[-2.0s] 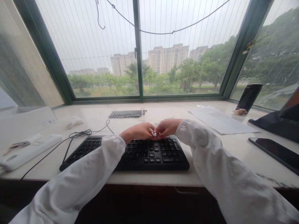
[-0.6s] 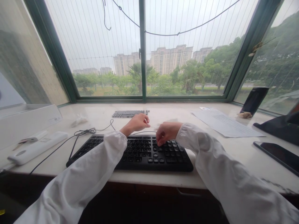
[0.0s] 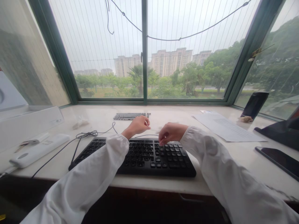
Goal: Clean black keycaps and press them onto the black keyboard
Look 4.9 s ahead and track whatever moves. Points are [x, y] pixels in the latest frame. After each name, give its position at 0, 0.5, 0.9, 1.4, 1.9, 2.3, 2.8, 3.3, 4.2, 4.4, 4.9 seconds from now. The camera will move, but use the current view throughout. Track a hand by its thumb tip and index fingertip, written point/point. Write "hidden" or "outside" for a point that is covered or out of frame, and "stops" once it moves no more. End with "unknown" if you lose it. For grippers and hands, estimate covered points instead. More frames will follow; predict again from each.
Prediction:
white cleaning wipe: [161, 128] [161, 128] [161, 128] [161, 128] [161, 128] [161, 128] [161, 129] [153, 122] [156, 117] [154, 117] [154, 124]
black keycap: hidden hidden hidden [152, 114] [152, 111] [150, 115] [152, 119] [154, 118] stops
left hand: [151, 129]/[149, 127] [146, 127]/[146, 126] [137, 124]/[138, 122] unknown
right hand: [160, 147]/[159, 145] [162, 155]/[161, 153] [156, 120]/[159, 124] [152, 114]/[152, 112] [152, 111]/[153, 111] [150, 117]/[152, 119] [165, 127]/[166, 126] [155, 117]/[156, 120] [156, 114]/[156, 114] [156, 115]/[155, 116] [154, 121]/[155, 118]

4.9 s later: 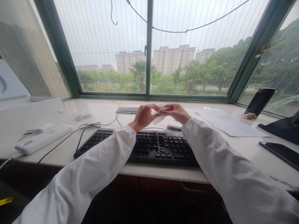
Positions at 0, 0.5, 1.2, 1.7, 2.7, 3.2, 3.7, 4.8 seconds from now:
white cleaning wipe: [160, 114] [175, 113] [162, 121] stops
black keycap: [159, 111] [159, 112] [160, 116] [166, 128] [165, 135] stops
left hand: [163, 114]/[161, 111] [161, 114]/[159, 110] [165, 119]/[160, 113] [159, 122]/[157, 118] [158, 121]/[156, 119] [157, 121]/[155, 119] [157, 121]/[154, 119] [152, 117]/[150, 116]
right hand: [159, 112]/[159, 110] [172, 110]/[173, 109] [162, 119]/[160, 117] [166, 130]/[165, 129] [165, 135]/[163, 133] [164, 135]/[162, 133] stops

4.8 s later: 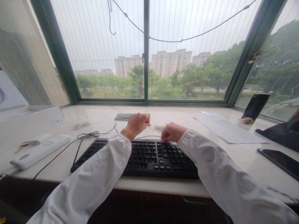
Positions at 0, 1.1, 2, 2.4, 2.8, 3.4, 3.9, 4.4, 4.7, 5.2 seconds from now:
white cleaning wipe: [160, 128] [160, 128] [160, 128] [160, 128] [159, 127] [155, 123] [161, 122] [159, 126] [160, 125] [161, 121]
black keycap: hidden [150, 116] [149, 116] [151, 121] [151, 120] [156, 123] [160, 123] [159, 123] [159, 123] [159, 119]
left hand: [150, 125]/[148, 124] [139, 125]/[138, 123] [152, 120]/[149, 114] [152, 125]/[152, 120] [152, 124]/[152, 118] [157, 126]/[158, 115] [160, 126]/[159, 110] [161, 128]/[159, 109] [161, 127]/[160, 108] [160, 123]/[161, 115]
right hand: [164, 141]/[162, 141] [149, 117]/[152, 119] [150, 120]/[153, 123] [151, 123]/[155, 128] [163, 128]/[165, 127] [157, 123]/[160, 122] [158, 119]/[159, 124] [159, 127]/[157, 124] [157, 119]/[156, 122] [160, 117]/[156, 118]

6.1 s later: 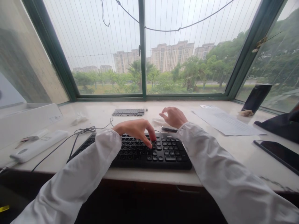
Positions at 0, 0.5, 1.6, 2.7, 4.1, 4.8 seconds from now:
right hand: [160, 115]/[161, 114] [159, 120]/[161, 121] [158, 123]/[159, 123] [159, 122]/[160, 122] [159, 124]/[159, 123] [158, 124]/[158, 125]

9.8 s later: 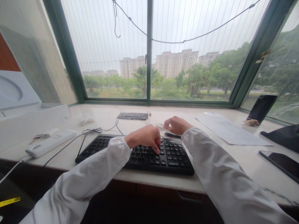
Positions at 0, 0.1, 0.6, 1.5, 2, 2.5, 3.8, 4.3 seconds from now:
left hand: [161, 155]/[159, 147] [160, 155]/[159, 147] [160, 154]/[160, 146] [159, 155]/[159, 146] [161, 151]/[158, 145] [160, 150]/[157, 146] [160, 150]/[154, 144] [160, 151]/[157, 145]
right hand: [165, 127]/[165, 129] [165, 127]/[165, 129] [167, 128]/[167, 129] [166, 128]/[166, 129] [167, 128]/[167, 129] [167, 128]/[167, 129] [163, 142]/[166, 142] [172, 132]/[173, 133]

